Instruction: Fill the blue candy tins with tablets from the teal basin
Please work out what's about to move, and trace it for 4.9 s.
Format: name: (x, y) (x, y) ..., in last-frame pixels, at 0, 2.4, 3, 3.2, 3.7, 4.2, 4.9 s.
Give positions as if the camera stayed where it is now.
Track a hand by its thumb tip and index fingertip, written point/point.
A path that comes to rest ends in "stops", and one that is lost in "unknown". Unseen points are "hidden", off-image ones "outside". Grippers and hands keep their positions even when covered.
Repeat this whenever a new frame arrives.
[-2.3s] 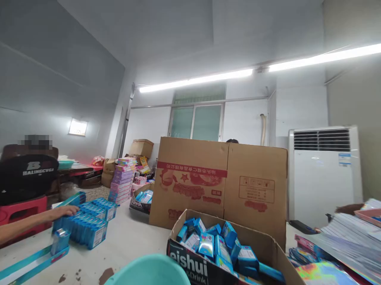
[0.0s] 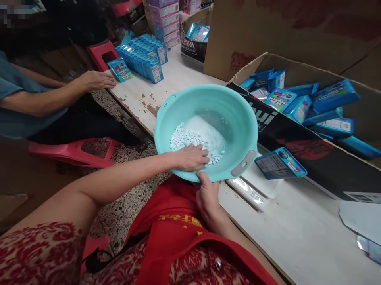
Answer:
teal plastic basin: (206, 132) (202, 125) stops
blue candy tin: (280, 165) (280, 165) (280, 165) (280, 165) (279, 162) (295, 165) (287, 166)
handful of white tablets: hidden hidden (197, 131) (199, 133) (199, 134) (201, 136) (201, 137)
right hand: (199, 170)/(211, 158) (298, 197)/(301, 195) (299, 183)/(300, 183) (303, 181)/(298, 182) (278, 169)/(300, 164) (294, 169)/(302, 167) (284, 172)/(292, 170)

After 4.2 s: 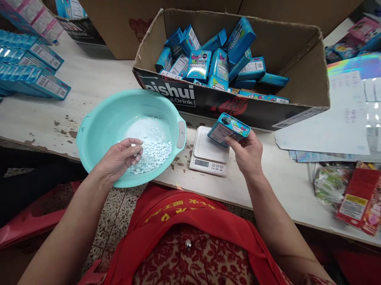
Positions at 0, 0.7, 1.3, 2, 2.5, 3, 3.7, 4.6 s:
blue candy tin: (229, 131) (223, 136) (218, 138) (218, 138) (218, 138) (218, 138) (218, 138) (198, 132)
handful of white tablets: (135, 150) (135, 152) (129, 144) (142, 143) (180, 126) (171, 119) hidden hidden
left hand: (143, 147)/(142, 144) (140, 146)/(140, 143) (134, 138)/(136, 136) (151, 134)/(151, 135) (198, 119)/(197, 121) (182, 109)/(180, 109) (210, 123)/(207, 129) (181, 131)/(183, 135)
right hand: (226, 138)/(233, 131) (222, 143)/(228, 137) (252, 142)/(249, 141) (245, 146)/(247, 143) (251, 153)/(253, 150) (250, 153)/(251, 150) (248, 152)/(248, 150) (196, 141)/(203, 120)

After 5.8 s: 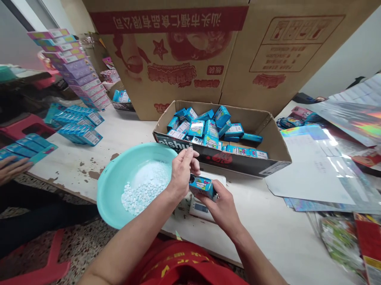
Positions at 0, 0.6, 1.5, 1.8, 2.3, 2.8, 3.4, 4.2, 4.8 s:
blue candy tin: (201, 188) (218, 187) stops
handful of white tablets: hidden hidden (135, 185) (127, 183) (119, 184) (124, 193) hidden hidden hidden
left hand: (195, 148)/(197, 156) (156, 173)/(154, 175) (140, 176)/(141, 175) (128, 172)/(130, 174) (118, 174)/(122, 177) (128, 179)/(131, 182) (150, 200)/(149, 198) (144, 210)/(148, 203) (141, 207)/(146, 207)
right hand: (198, 192)/(201, 186) (214, 189)/(219, 183) (245, 192)/(244, 190) (239, 191)/(237, 190) (238, 192)/(236, 190) (237, 194)/(236, 192) (240, 200)/(239, 198) (224, 194)/(232, 183) (215, 189)/(222, 184)

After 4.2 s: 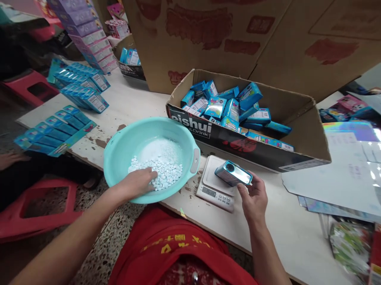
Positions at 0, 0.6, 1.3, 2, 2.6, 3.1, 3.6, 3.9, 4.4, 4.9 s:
blue candy tin: (233, 175) (235, 174) (169, 164) (161, 161) (111, 119) stops
blue candy tin: hidden hidden hidden hidden (208, 95) (222, 82) (174, 161) (209, 154) (189, 151) (173, 152)
left hand: (151, 186)/(155, 180) (148, 182)/(152, 183) (151, 161)/(160, 157) (152, 168)/(158, 146) (109, 117)/(107, 112) (90, 123)/(85, 115) (172, 174)/(170, 145) (160, 168)/(162, 154) (171, 184)/(175, 181) (149, 177)/(141, 171)
right hand: (238, 184)/(247, 174) (230, 177)/(237, 173) (166, 169)/(171, 164) (161, 167)/(166, 163) (199, 109)/(213, 99) (208, 91)/(239, 50) (171, 172)/(177, 136) (208, 144)/(206, 141) (188, 139)/(189, 139) (172, 138)/(176, 138)

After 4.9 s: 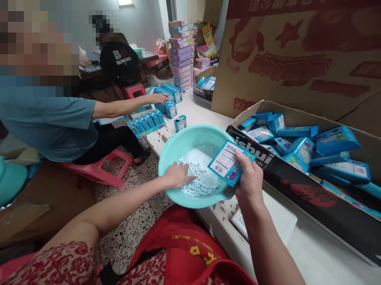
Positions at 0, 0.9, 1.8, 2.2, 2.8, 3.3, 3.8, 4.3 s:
blue candy tin: (231, 163) hidden (205, 168) (203, 171) (208, 167) (209, 170) (227, 164) (226, 163)
handful of white tablets: hidden (193, 166) (197, 156) (199, 160) (203, 156) (205, 157) hidden hidden
left hand: (195, 176)/(188, 168) (202, 155)/(200, 159) (204, 135)/(197, 142) (207, 135)/(200, 142) (210, 137)/(206, 145) (214, 140)/(209, 147) (204, 145)/(203, 148) (196, 192)/(192, 190)

